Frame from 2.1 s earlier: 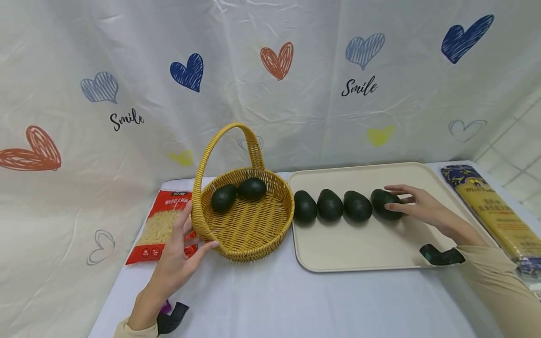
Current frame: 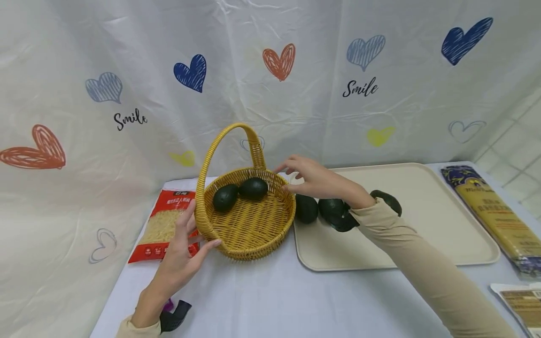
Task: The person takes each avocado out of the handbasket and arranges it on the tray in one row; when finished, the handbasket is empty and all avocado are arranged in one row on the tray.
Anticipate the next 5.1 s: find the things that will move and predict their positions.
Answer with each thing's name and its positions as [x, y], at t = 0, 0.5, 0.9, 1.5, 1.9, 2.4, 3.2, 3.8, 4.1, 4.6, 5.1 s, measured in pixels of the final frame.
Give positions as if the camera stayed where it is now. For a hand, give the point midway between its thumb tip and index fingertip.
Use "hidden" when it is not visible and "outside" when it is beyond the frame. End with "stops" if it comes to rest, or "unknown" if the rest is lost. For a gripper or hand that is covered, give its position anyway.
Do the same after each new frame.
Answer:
dark green avocado: [254, 189] [253, 189] [253, 190] [253, 193] [250, 199] [259, 213] [265, 224] [268, 218] [267, 218] [271, 204] [362, 176]
right hand: [286, 182] [260, 187] [256, 192] [254, 189] [250, 202] [255, 215] [259, 224] [263, 221] [264, 221] [271, 207] [362, 175]

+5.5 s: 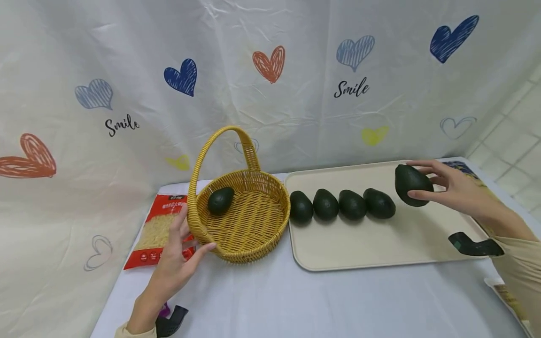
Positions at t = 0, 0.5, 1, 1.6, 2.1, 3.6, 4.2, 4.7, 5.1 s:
dark green avocado: [413, 185] [417, 200] [413, 204] [411, 203] stops
dark green avocado: [221, 200] [221, 200] [221, 200] [221, 200] [221, 200] [221, 200] [220, 201] [223, 205] [238, 214]
right hand: [416, 179] [418, 193] [415, 196] [412, 196] [409, 193] [291, 186] [233, 203] [220, 209] [230, 215]

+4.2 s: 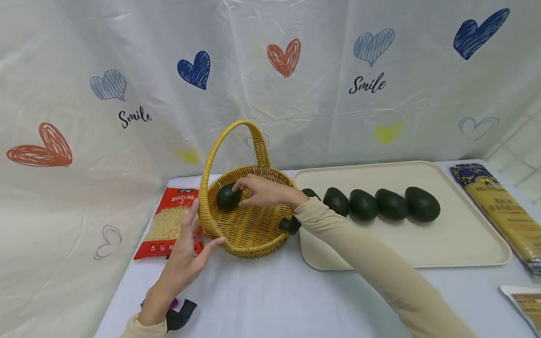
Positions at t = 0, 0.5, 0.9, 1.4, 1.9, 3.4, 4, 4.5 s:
dark green avocado: [229, 196] [232, 200] [247, 209] [256, 210] [287, 191] [458, 205] [454, 207] [452, 207]
right hand: [242, 199] [229, 204] [238, 211] [251, 211] [283, 191] [458, 197] stops

